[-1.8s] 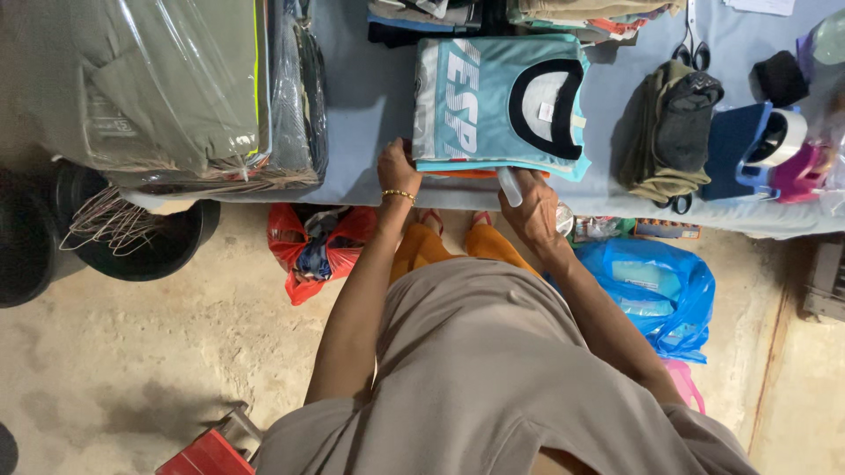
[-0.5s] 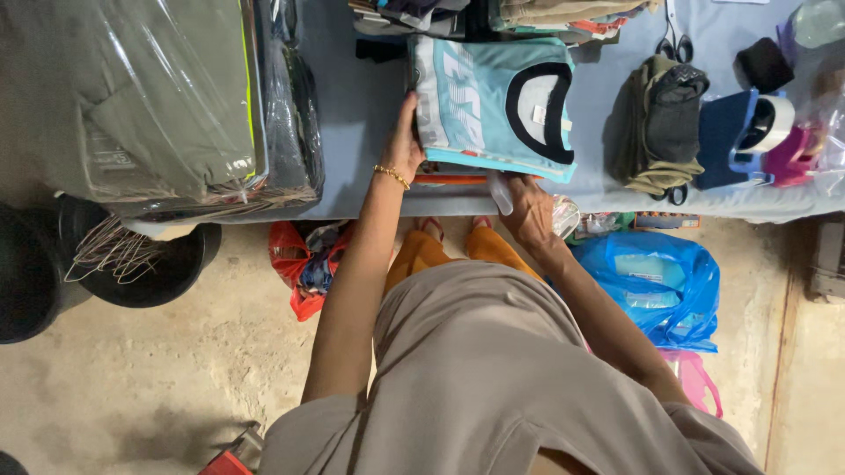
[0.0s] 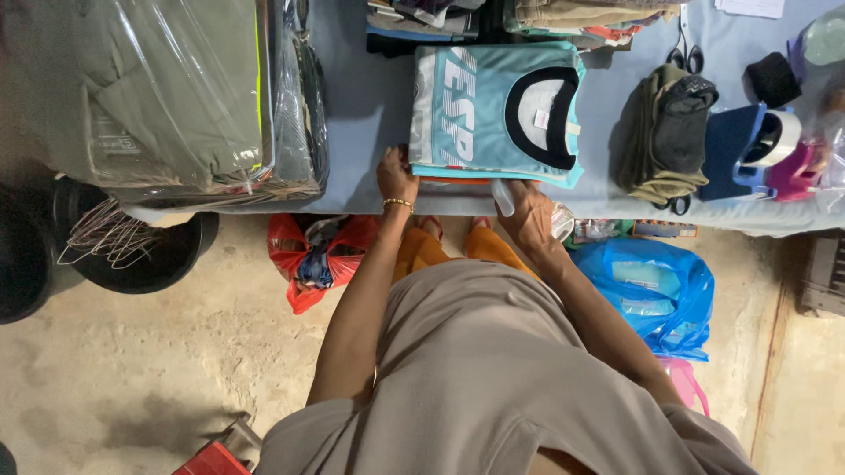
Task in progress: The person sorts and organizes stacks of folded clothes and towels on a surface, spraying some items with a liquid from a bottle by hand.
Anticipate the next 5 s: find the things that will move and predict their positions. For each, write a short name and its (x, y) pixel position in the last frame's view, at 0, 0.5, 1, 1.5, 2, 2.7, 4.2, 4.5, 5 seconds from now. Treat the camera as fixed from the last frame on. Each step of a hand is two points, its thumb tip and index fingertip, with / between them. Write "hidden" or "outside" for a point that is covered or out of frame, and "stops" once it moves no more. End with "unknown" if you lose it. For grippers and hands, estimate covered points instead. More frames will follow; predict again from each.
clear spray bottle with purple nozzle: (532, 211) (519, 216) (537, 209) (531, 212) (532, 217) (535, 214) (547, 223) (542, 242) (579, 249)
teal Vespa shirt with black collar: (496, 108) (516, 93) (507, 104) (496, 110) (499, 109) (498, 113) (492, 115) (484, 128) (489, 147)
left hand: (418, 159)/(410, 155) (470, 86)/(466, 94) (450, 105)/(432, 98) (413, 153)/(402, 142) (437, 112)/(432, 119) (436, 117)/(433, 117) (434, 136)/(439, 135) (422, 154)/(418, 133) (478, 172)/(477, 127)
right hand: (500, 196)/(503, 180) (491, 218)/(486, 184) (508, 197)/(509, 173) (499, 196)/(503, 183) (500, 205)/(499, 180) (501, 200)/(504, 184) (512, 214)/(514, 186) (523, 219)/(524, 202) (572, 226)/(581, 213)

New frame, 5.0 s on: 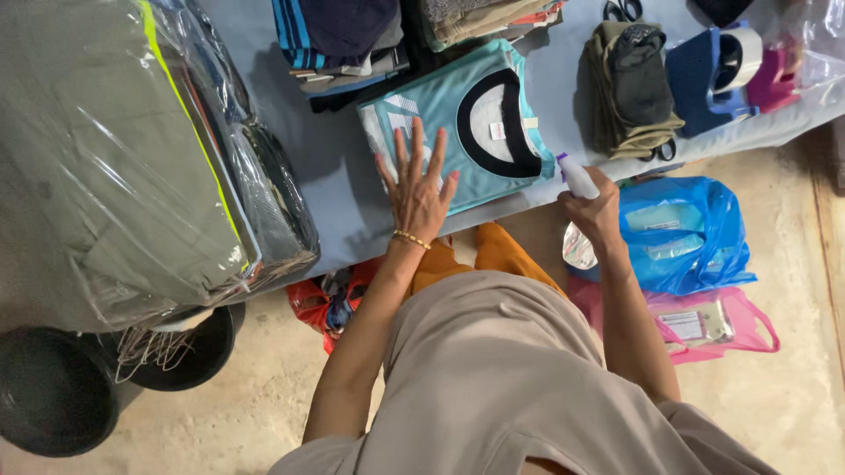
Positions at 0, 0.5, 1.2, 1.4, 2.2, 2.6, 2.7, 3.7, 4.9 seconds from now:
clear spray bottle with purple nozzle: (580, 214) (617, 176) (609, 176) (637, 172) (617, 160) (617, 172) (616, 166) (580, 138) (637, 224)
teal Vespa shirt with black collar: (454, 129) (454, 129) (484, 132) (494, 131) (477, 133) (481, 131) (474, 134) (489, 128) (468, 145)
left hand: (453, 171)/(435, 130) (485, 174)/(472, 133) (518, 129)/(519, 113) (552, 134)/(563, 126) (536, 134)/(543, 137) (530, 139)/(541, 137) (537, 140)/(543, 137) (535, 135)/(545, 140) (513, 167)/(500, 163)
right hand: (565, 193)/(570, 176) (599, 160)/(597, 133) (579, 163)/(566, 140) (615, 151)/(605, 129) (600, 137)/(589, 111) (595, 148)/(585, 122) (599, 142)/(591, 116) (563, 113)/(555, 91) (615, 214)/(598, 183)

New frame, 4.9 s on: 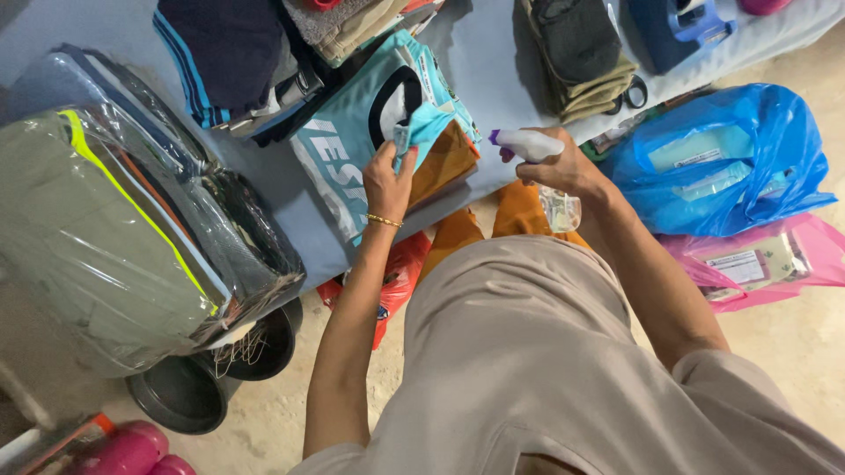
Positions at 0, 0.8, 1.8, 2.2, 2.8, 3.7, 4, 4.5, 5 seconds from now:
clear spray bottle with purple nozzle: (548, 178) (530, 201) (552, 172) (536, 71) (486, 7) outside outside outside outside
teal Vespa shirt with black collar: (370, 139) (375, 125) (374, 118) (398, 113) (401, 121) (398, 108) (398, 108) (398, 107) (385, 96)
left hand: (415, 149)/(404, 148) (424, 156)/(412, 122) (435, 151)/(415, 123) (426, 48)/outside (394, 91)/(390, 59) (438, 81)/(406, 43) (433, 81)/(391, 48) (335, 177)/(324, 178) (344, 169)/(339, 168)
right hand: (520, 173)/(496, 144) (500, 184)/(483, 158) (522, 155)/(511, 134) (503, 62)/(485, 38) (449, 11)/outside outside outside (417, 84)/(398, 56) (369, 139)/(362, 123)

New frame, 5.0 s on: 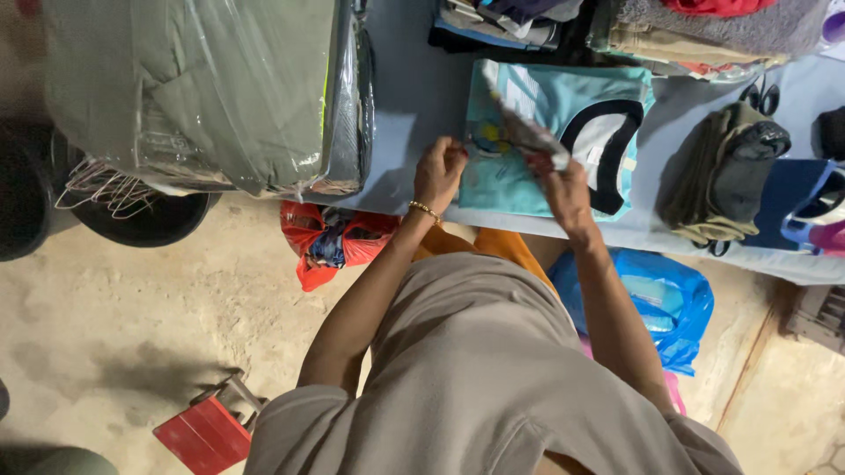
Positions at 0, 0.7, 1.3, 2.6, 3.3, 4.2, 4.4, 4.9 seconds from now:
teal Vespa shirt with black collar: (561, 132) (589, 102) (570, 121) outside stops
light blue shirt with cartoon figure: (504, 178) (504, 178) (504, 178) (484, 139) (469, 146) (466, 138) (525, 136) (452, 126)
folded shirt stack topped by orange cartoon shirt: (560, 118) (560, 118) (560, 118) (560, 118) (560, 118) (576, 169) (641, 214) (632, 207)
left hand: (465, 150)/(458, 144) (471, 142)/(450, 120) (545, 124)/(550, 70) (456, 147)/(457, 132) (426, 162)/(426, 143) (490, 138)/(496, 113) (524, 136)/(533, 110) (416, 148)/(400, 113)
right hand: (540, 156)/(539, 137) (605, 140)/(609, 114) (634, 188)/(576, 173) (541, 205)/(540, 173) (589, 152)/(628, 142) (607, 199)/(611, 182) (660, 241)/(661, 231) (670, 244)/(673, 239)

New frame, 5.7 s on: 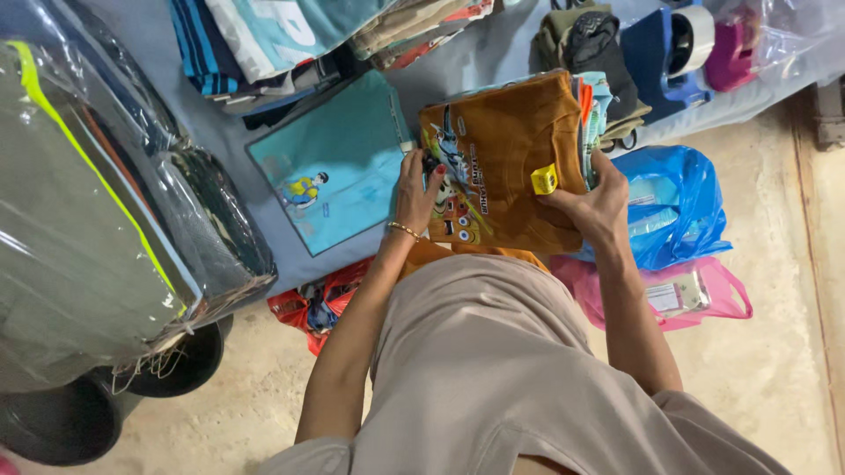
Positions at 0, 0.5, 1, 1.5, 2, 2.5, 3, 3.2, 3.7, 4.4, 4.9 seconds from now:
folded shirt stack topped by orange cartoon shirt: (504, 165) (559, 158) (505, 175) (382, 178) (300, 172) (294, 165) (314, 158) (316, 165) (418, 132) (417, 127) (394, 152)
left hand: (439, 170)/(419, 151) (449, 126)/(474, 131) (426, 151)/(485, 157) (316, 191)/(340, 178) (273, 182)/(276, 175) (265, 175)/(271, 170) (274, 165)/(282, 170) (282, 167)/(299, 181) (386, 154)/(372, 151) (376, 188)/(380, 186) (367, 181)/(376, 190)
right hand: (542, 191)/(568, 163) (583, 189)/(640, 134) (581, 195)/(592, 113) (469, 168)/(462, 115) (377, 159)/(367, 120) (371, 152)/(373, 139) (370, 145)/(384, 122) (373, 148)/(379, 127) (486, 128)/(496, 100) (449, 154)/(441, 137) (396, 234)/(373, 177)

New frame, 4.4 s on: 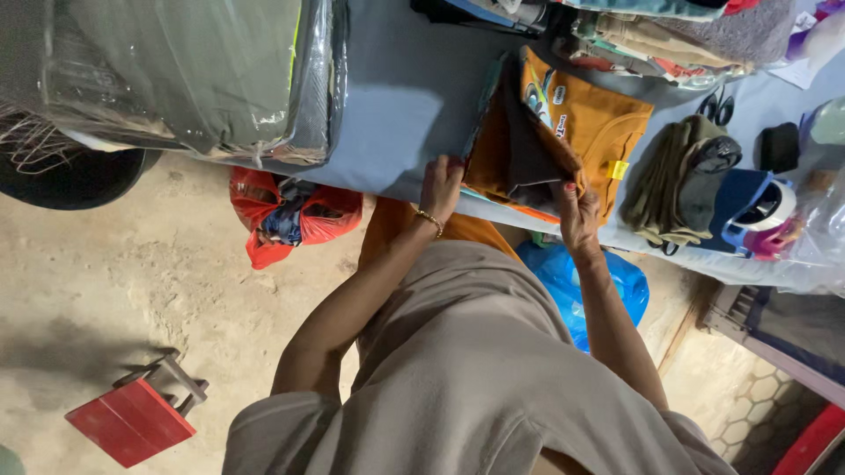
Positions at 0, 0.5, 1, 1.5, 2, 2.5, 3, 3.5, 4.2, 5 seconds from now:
teal Vespa shirt with black collar: (640, 7) (640, 7) (640, 7) (640, 7) (640, 7) (640, 7) (640, 7) outside outside (693, 62)
left hand: (463, 164)/(462, 164) (482, 154)/(474, 166) (520, 153)/(504, 148) (488, 169)/(477, 138) (495, 128)/(488, 94) (500, 123)/(502, 81) (538, 129)/(553, 81) outside outside (516, 108)/(554, 56)
right hand: (564, 182)/(560, 164) (492, 217)/(515, 155) (576, 206)/(538, 188) (588, 212)/(597, 196) (612, 199)/(609, 194) (629, 165)/(675, 135) (597, 121)/(627, 92) outside (565, 17)/(542, 22) (662, 164)/(684, 125)

